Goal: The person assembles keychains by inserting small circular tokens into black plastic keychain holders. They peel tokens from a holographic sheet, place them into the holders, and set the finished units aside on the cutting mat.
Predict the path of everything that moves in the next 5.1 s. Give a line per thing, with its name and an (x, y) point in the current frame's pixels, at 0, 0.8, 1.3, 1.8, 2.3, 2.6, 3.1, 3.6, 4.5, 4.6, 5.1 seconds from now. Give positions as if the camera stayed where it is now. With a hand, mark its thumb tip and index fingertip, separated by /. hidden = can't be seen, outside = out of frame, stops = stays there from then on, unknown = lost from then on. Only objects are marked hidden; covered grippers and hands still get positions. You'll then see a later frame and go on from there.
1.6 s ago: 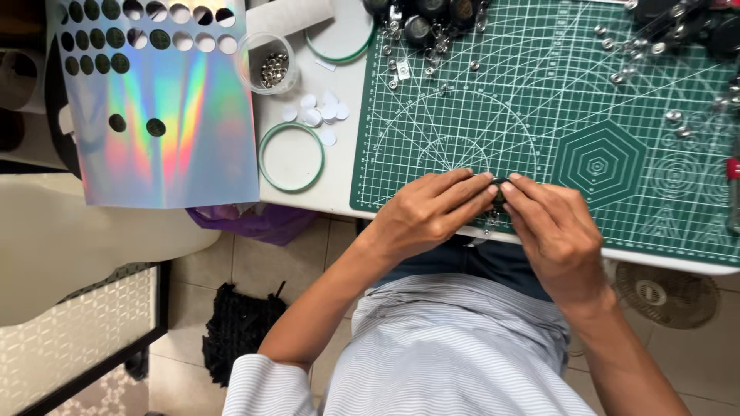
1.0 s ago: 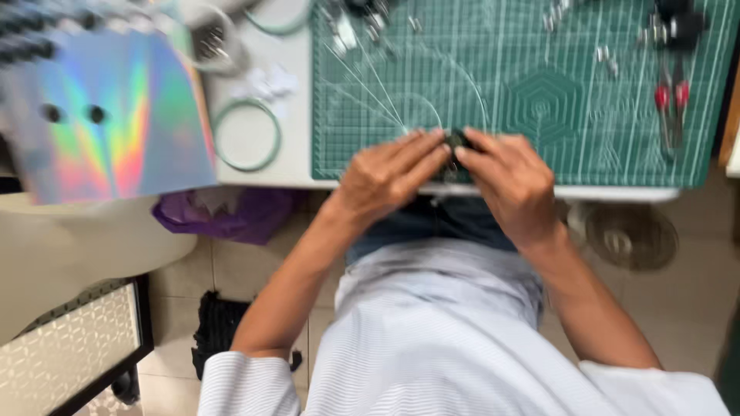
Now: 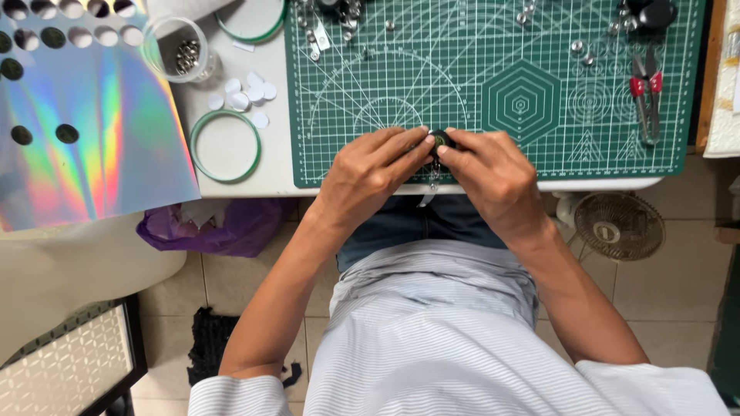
black badge reel keychain: (438, 142) (494, 87) (494, 27) (461, 108) outside outside outside outside outside outside hidden
black badge reel keychain: (658, 15) (658, 15) (658, 15) (658, 15) (658, 15) (658, 15) (658, 15) (658, 15) (588, 106) (555, 117) (458, 204)
left hand: (424, 161)/(430, 136) (473, 109)/(491, 53) (469, 38)/outside (454, 105)/(456, 83) (407, 114)/(406, 87) (408, 123)/(405, 97) (402, 131)/(400, 105) (502, 47)/(519, 13) (529, 131)/(547, 112) (510, 144)/(525, 115) (449, 226)/(459, 211)
right hand: (446, 160)/(445, 147) (497, 92)/(508, 57) (501, 36)/outside (467, 105)/(460, 85) outside outside (521, 100)/(527, 77) (628, 61)/(643, 32) (568, 136)/(596, 74) (542, 144)/(559, 84) (465, 221)/(461, 184)

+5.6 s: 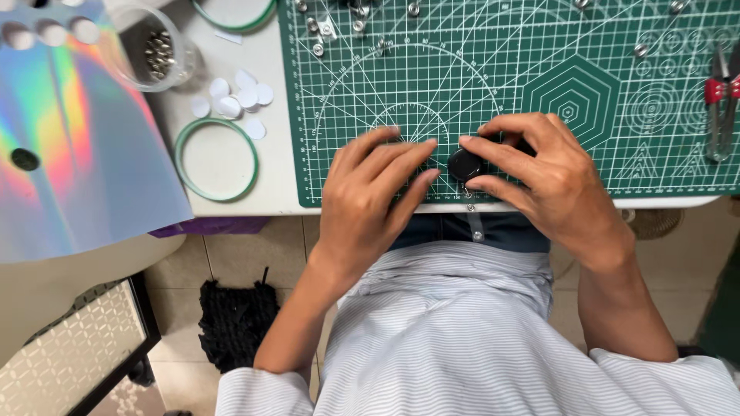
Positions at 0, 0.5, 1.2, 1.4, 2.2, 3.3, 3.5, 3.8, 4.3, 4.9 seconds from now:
black badge reel keychain: (465, 165) (466, 171) (466, 191) (468, 190) (467, 189) (467, 185) (467, 184) (467, 183) (455, 156) (455, 156)
left hand: (432, 177)/(429, 146) (447, 193)/(444, 148) (452, 210)/(451, 188) (452, 210)/(452, 188) (455, 214)/(456, 193) (454, 220)/(454, 199) (453, 221)/(455, 200) (456, 224)/(454, 201) (452, 271)/(427, 198) (423, 236)/(403, 218)
right hand: (470, 190)/(467, 142) (477, 199)/(490, 161) (479, 221)/(484, 201) (479, 225)/(488, 205) (480, 234)/(489, 210) (481, 236)/(490, 213) (482, 237)/(491, 214) (483, 237)/(493, 213) (509, 222)/(523, 205) (525, 188)/(522, 186)

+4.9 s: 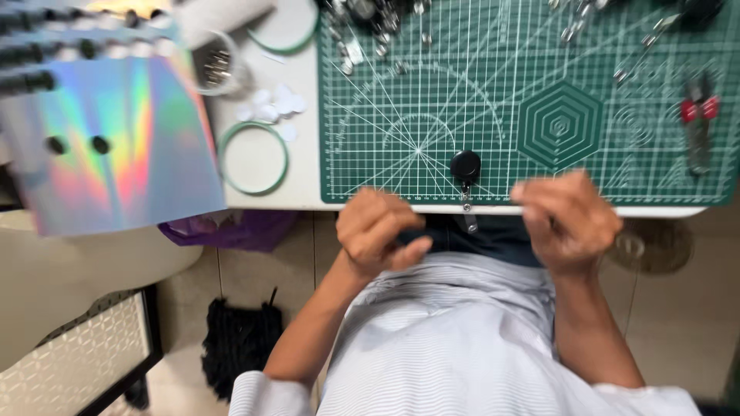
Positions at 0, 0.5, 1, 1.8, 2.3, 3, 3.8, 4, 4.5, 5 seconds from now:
round black and gold sticker token: (55, 144) (55, 144) (55, 144) (55, 144) (55, 144) (56, 124) (447, 192) (476, 198) (492, 207) (490, 213)
left hand: (430, 237)/(412, 221) (393, 196)/(351, 167) (375, 215)/(362, 193) outside unknown
right hand: (524, 195)/(522, 196) (517, 234)/(557, 185) (494, 208)/(524, 144) (501, 229)/(545, 187) (507, 227)/(559, 185) (510, 229)/(564, 204) (543, 248)/(537, 222) (521, 215)/(523, 187) (507, 214)/(520, 168) (509, 218)/(511, 166)

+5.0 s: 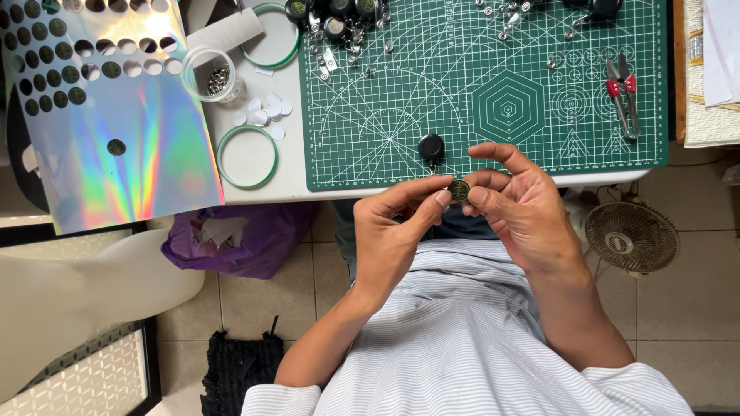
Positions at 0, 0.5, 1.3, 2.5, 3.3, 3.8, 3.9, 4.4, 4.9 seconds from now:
round black and gold sticker token: (458, 190) (455, 187) (453, 191) (447, 202) stops
left hand: (445, 197)/(448, 178) (445, 194)/(444, 176) (449, 205)/(449, 184) (440, 210)/(443, 192) stops
right hand: (476, 193)/(475, 151) (472, 190)/(471, 151) (467, 198)/(471, 156) (460, 206)/(452, 198) (458, 212)/(452, 201) stops

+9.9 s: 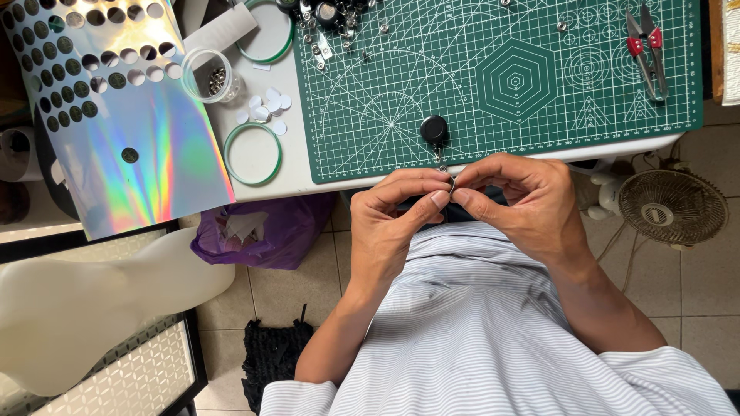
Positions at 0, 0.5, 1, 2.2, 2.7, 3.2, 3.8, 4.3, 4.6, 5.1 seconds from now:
round black and gold sticker token: (451, 185) (449, 185) (448, 185) (447, 186) (447, 186) (448, 185) (447, 185) (448, 186) (449, 180) (460, 170)
left hand: (441, 197)/(443, 182) (440, 196)/(442, 184) (440, 198)/(442, 184) (440, 197)/(443, 182) (440, 197)/(443, 182) (441, 194)/(447, 183) (438, 193)/(442, 181) (439, 194)/(443, 181) (443, 191)/(444, 176) (454, 184)/(450, 168)
right hand: (461, 196)/(459, 179) (461, 195)/(459, 180) (462, 195)/(459, 181) (462, 195)/(458, 181) (461, 195)/(459, 181) (463, 194)/(459, 180) (462, 196)/(457, 180) (462, 196)/(457, 180) (462, 196)/(457, 176) (481, 173)/(473, 158)

